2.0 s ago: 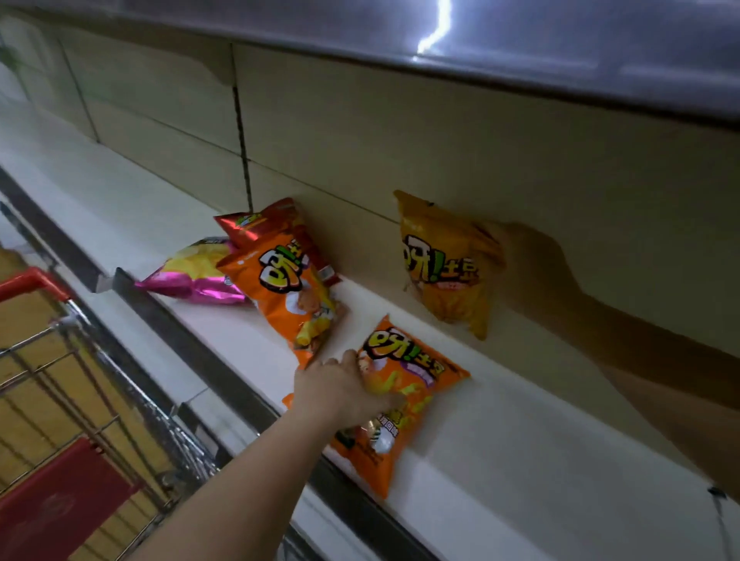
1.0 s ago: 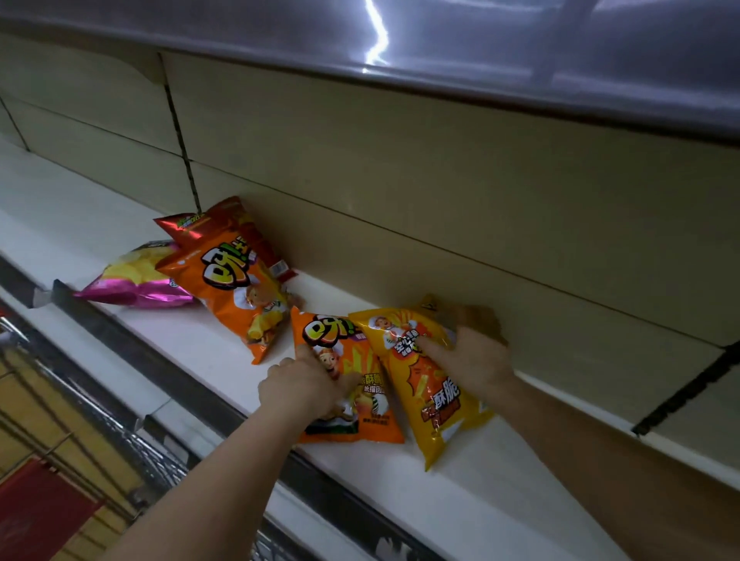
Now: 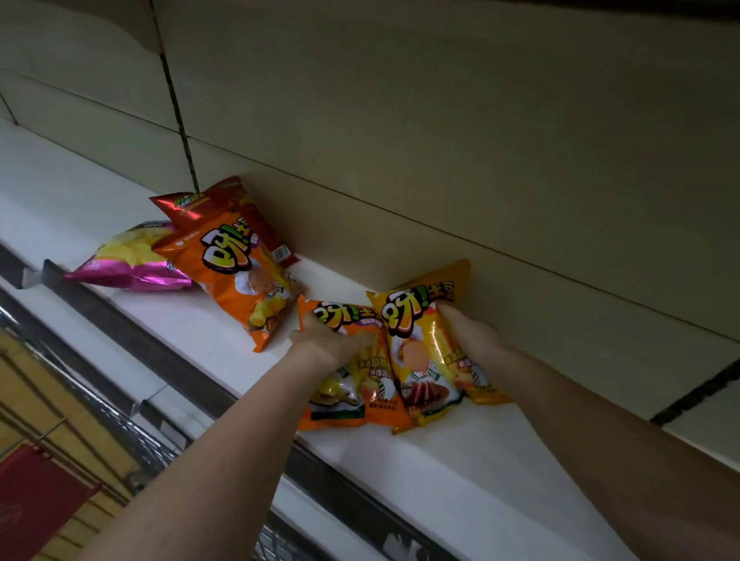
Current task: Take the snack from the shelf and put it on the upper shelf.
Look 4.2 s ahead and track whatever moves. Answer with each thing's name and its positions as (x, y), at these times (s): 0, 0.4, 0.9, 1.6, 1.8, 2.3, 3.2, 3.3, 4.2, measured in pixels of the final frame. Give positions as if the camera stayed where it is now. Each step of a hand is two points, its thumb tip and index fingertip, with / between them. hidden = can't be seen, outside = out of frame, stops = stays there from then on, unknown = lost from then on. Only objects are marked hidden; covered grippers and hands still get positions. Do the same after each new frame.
orange potato snack bag: (349, 364) (347, 363) (457, 377) hidden hidden hidden hidden hidden hidden
yellow potato snack bag: (434, 347) (433, 361) (580, 385) hidden hidden hidden hidden hidden hidden
left hand: (377, 335)/(312, 312) (373, 335)/(321, 317) (507, 364)/(419, 301) unknown
right hand: (432, 299)/(438, 329) (422, 328)/(445, 331) (572, 352)/(578, 359) unknown

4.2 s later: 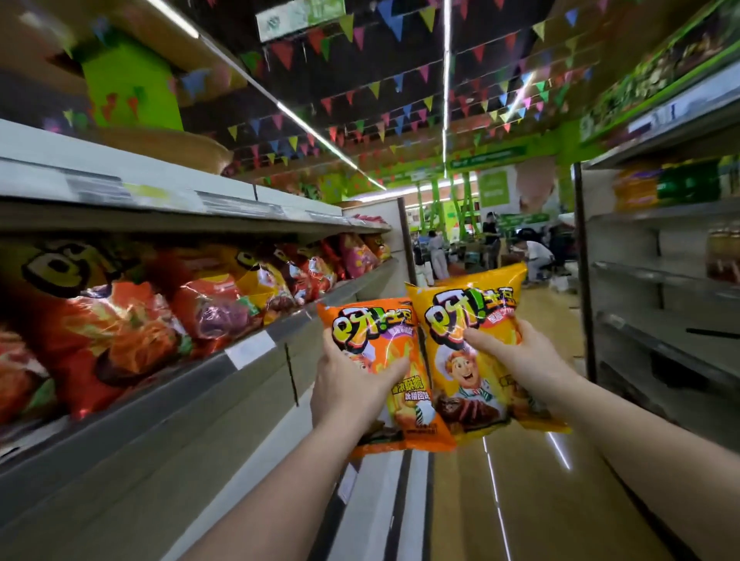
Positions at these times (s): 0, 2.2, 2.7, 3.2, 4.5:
orange potato snack bag: (384, 374) (341, 263) (337, 260) (333, 264) (347, 259)
yellow potato snack bag: (479, 353) hidden (375, 253) (377, 256) (343, 258)
left hand: (408, 353)/(335, 319) (339, 253)/(307, 250) (334, 254)/(321, 245) (332, 259)/(315, 253) (351, 265)/(340, 249)

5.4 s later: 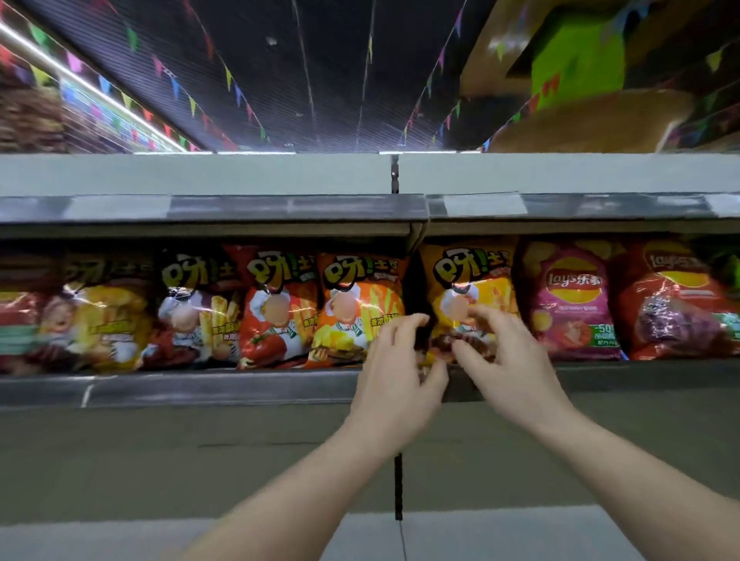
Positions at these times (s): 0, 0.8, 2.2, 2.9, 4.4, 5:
left hand: (444, 350)/(432, 301) outside outside outside outside outside
right hand: (453, 335)/(457, 302) outside outside outside outside outside

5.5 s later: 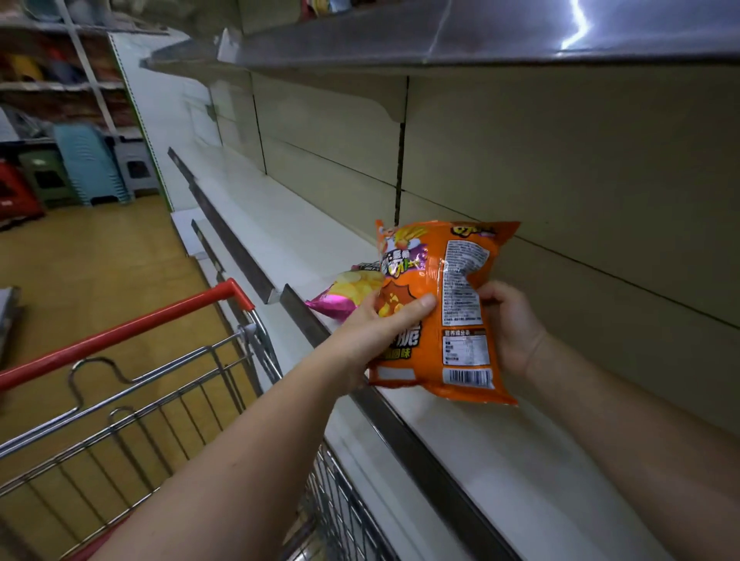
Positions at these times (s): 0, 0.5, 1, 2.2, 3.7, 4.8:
orange potato snack bag: (439, 312) (397, 300) (345, 314) (342, 301) (175, 208) hidden
red tomato chip bag: (434, 261) (434, 261) (434, 261) (430, 286) (437, 282) hidden
left hand: (452, 306)/(413, 290) (389, 283)/(357, 275) (327, 274)/(357, 292) (354, 292)/(311, 279) (242, 201)/(127, 164) unknown
right hand: (461, 290)/(433, 296) (405, 278)/(410, 257) (364, 294)/(363, 281) (423, 285)/(448, 270) unknown

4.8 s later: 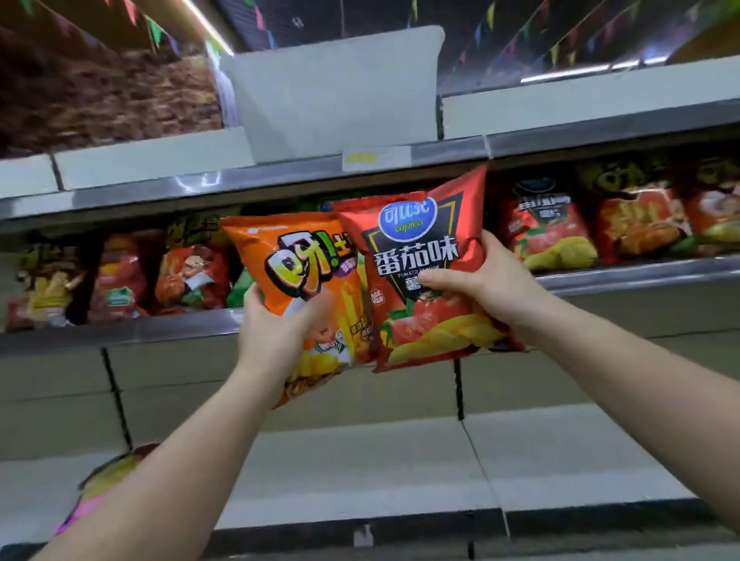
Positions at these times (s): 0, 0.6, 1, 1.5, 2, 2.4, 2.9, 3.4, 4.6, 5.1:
orange potato snack bag: (310, 298) (687, 279) outside outside outside outside outside outside outside outside
red tomato chip bag: (425, 275) outside outside outside outside outside outside outside outside outside
left hand: (338, 290)/(286, 272) (696, 268)/(598, 245) outside outside outside outside outside outside outside outside
right hand: (416, 277)/(439, 233) outside outside outside outside outside outside outside outside outside

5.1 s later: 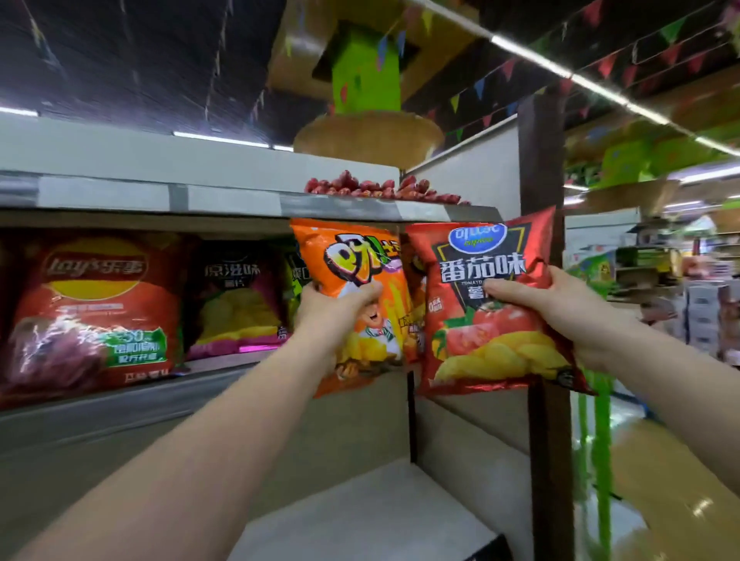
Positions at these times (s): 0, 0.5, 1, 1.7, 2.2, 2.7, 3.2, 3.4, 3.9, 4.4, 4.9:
orange potato snack bag: (356, 301) (387, 288) (395, 285) (418, 275) (418, 275) (404, 284) (405, 283) (404, 285) (406, 284) (406, 284) hidden
red tomato chip bag: (495, 303) (487, 281) (485, 288) (367, 304) (336, 293) (331, 292) (334, 292) (330, 293) (336, 291) (356, 292) hidden
left hand: (383, 282)/(339, 285) (394, 262)/(370, 278) (399, 270)/(375, 288) (291, 248)/(309, 282) (329, 281)/(305, 265) (318, 274)/(296, 276) (334, 275)/(280, 279) (335, 275)/(284, 280) (337, 276)/(271, 278) (188, 355)/(155, 345) unknown
right hand: (481, 294)/(479, 274) (486, 267)/(475, 257) (496, 275)/(476, 261) (355, 284)/(347, 279) (358, 261)/(369, 296) (366, 284)/(358, 269) (382, 277)/(370, 255) (406, 271)/(416, 246) (407, 277)/(418, 249) (278, 373)/(259, 334) unknown

